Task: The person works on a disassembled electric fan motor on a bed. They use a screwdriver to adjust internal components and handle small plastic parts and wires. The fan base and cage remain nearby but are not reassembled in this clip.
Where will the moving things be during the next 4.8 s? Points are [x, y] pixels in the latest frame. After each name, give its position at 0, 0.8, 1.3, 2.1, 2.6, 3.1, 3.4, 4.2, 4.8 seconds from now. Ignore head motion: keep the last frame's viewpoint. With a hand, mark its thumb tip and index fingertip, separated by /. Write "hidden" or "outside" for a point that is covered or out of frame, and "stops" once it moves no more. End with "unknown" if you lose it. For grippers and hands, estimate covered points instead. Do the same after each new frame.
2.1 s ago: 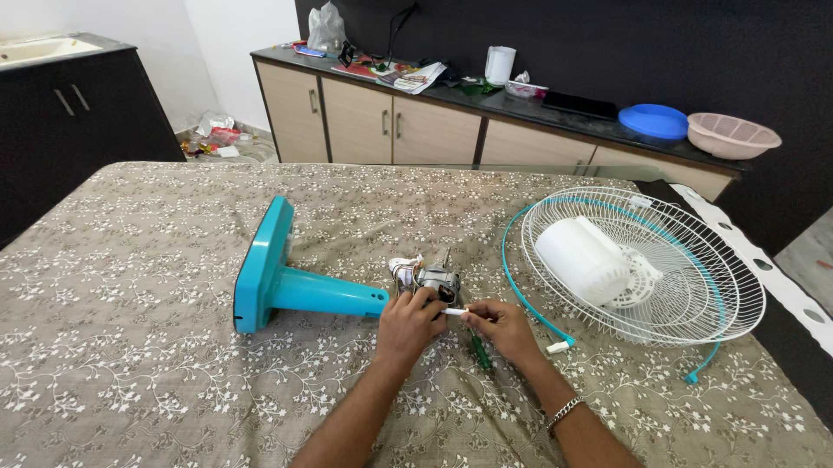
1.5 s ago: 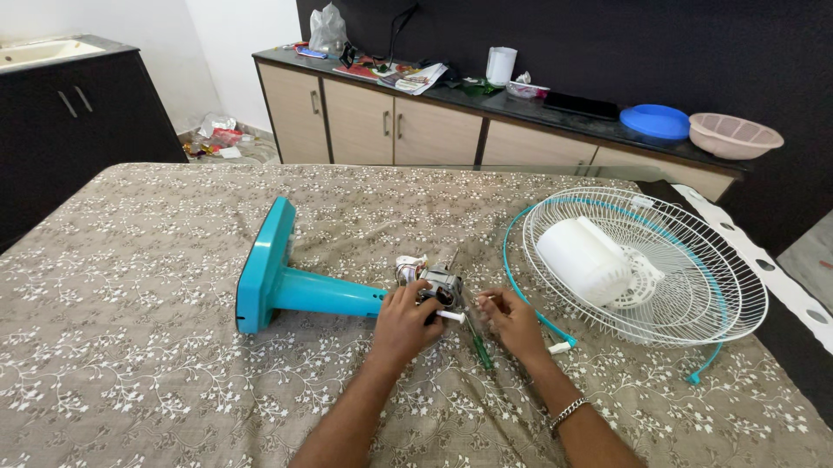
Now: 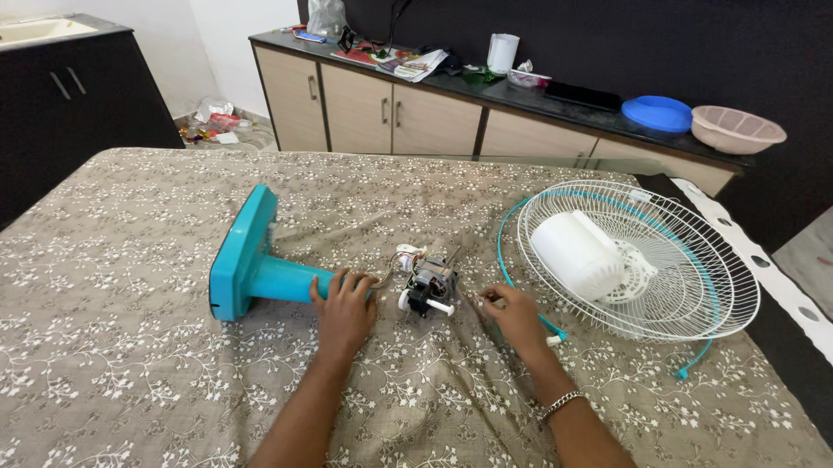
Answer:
thin short wire: [485, 299] [496, 293] [479, 296] [450, 301] [435, 309] stops
left hand: [374, 297]/[374, 281] [399, 298]/[391, 282] [422, 318]/[422, 289] [444, 320]/[443, 301] [425, 317]/[430, 311] [422, 316]/[426, 310] [427, 319]/[429, 311] [420, 319]/[424, 310] [419, 319]/[423, 312]
right hand: [484, 302]/[483, 293] [497, 296]/[493, 292] [498, 317]/[502, 315] [460, 301]/[460, 297] [446, 321]/[443, 308] [445, 323]/[440, 307] [449, 313]/[444, 308] [460, 309]/[438, 316] [463, 307]/[439, 323]

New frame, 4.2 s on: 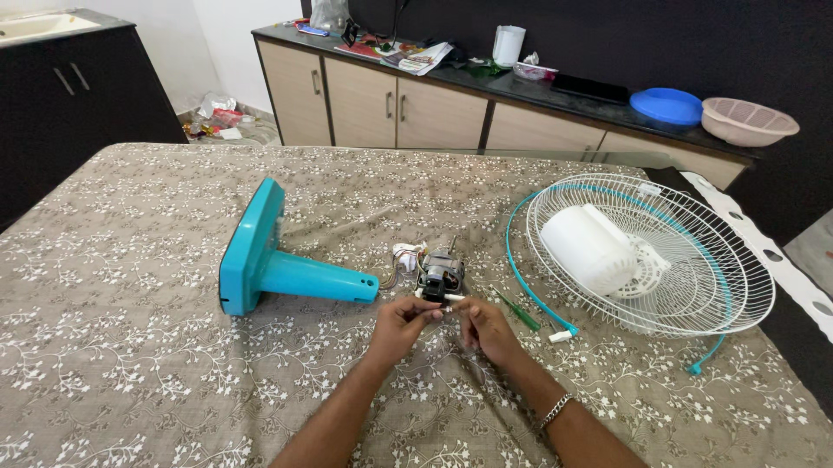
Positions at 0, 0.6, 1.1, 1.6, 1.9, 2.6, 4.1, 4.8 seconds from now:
right hand: [475, 305]/[452, 312] [477, 303]/[452, 319] [459, 311]/[451, 299] [473, 301]/[451, 320] [473, 302]/[455, 320] [450, 316]/[448, 316] [449, 320]/[446, 320] [450, 324]/[448, 317]

